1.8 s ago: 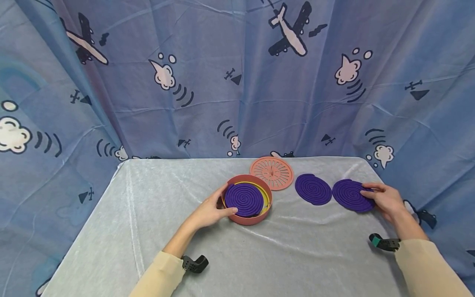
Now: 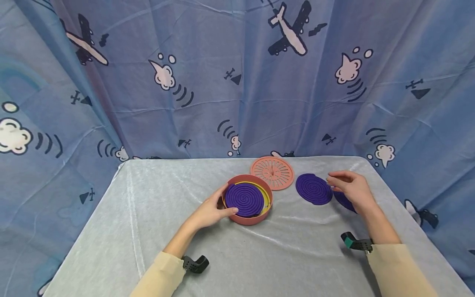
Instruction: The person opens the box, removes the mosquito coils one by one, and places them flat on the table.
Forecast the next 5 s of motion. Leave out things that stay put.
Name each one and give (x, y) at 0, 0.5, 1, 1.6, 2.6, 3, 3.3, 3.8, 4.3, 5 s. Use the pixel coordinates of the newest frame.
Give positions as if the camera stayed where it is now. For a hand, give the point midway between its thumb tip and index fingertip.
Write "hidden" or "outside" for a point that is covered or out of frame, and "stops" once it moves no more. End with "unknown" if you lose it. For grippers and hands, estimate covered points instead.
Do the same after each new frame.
right hand: (335, 175) (317, 172) (297, 174) (279, 178) (259, 182) (254, 183) (251, 186) (251, 187) (253, 181) (252, 188)

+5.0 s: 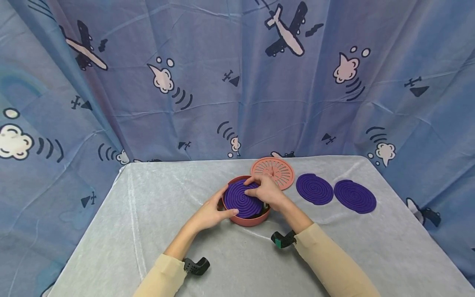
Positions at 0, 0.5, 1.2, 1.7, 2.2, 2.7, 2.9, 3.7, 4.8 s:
purple mosquito coil: (244, 199) (245, 198) (253, 195) (264, 195) (281, 199) (298, 203) (305, 205) (334, 217) (344, 223)
right hand: (253, 189) (254, 187) (264, 184) (275, 184) (291, 187) (308, 191) (315, 194) (345, 205) (358, 213)

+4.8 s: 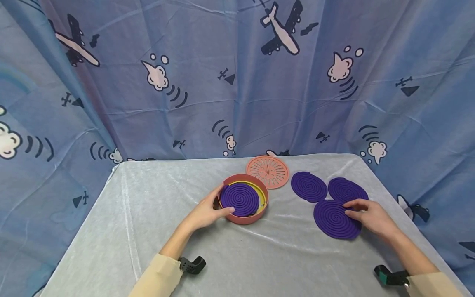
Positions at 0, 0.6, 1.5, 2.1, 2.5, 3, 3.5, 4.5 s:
right hand: (351, 209) (359, 207) (317, 195) (293, 189) (278, 186) (271, 187) (269, 190) (270, 191)

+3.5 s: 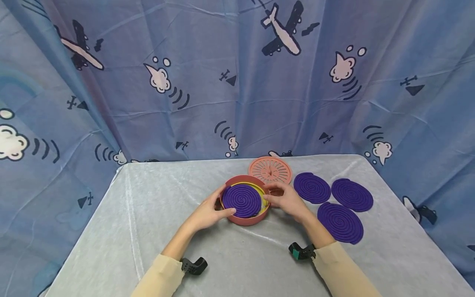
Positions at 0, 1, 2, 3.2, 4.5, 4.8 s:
left hand: (238, 196) (236, 193) (260, 185) (265, 189) (262, 190) (260, 190)

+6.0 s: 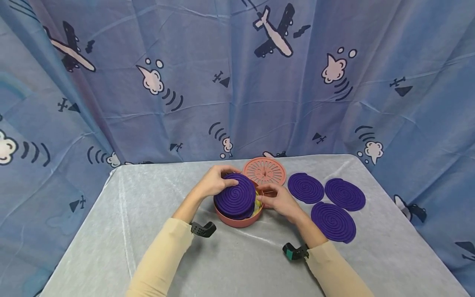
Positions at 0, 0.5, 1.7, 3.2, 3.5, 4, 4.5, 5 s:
purple mosquito coil: (235, 195) (229, 190) (208, 193) (192, 189) (188, 189) (177, 188) (167, 191) (162, 197)
left hand: (248, 178) (240, 173) (214, 175) (198, 173) (192, 173) (180, 173) (169, 177) (166, 182)

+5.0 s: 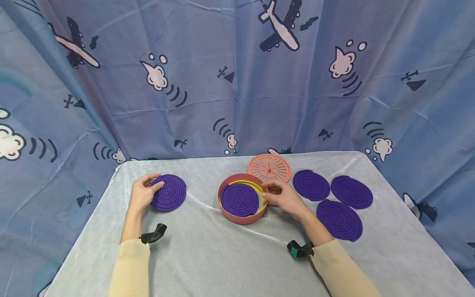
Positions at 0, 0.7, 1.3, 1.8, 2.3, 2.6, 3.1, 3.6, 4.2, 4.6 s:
left hand: (170, 178) (169, 182) (173, 178) (182, 178) (192, 176) (203, 176) (220, 178) (238, 182) (254, 181) (259, 179)

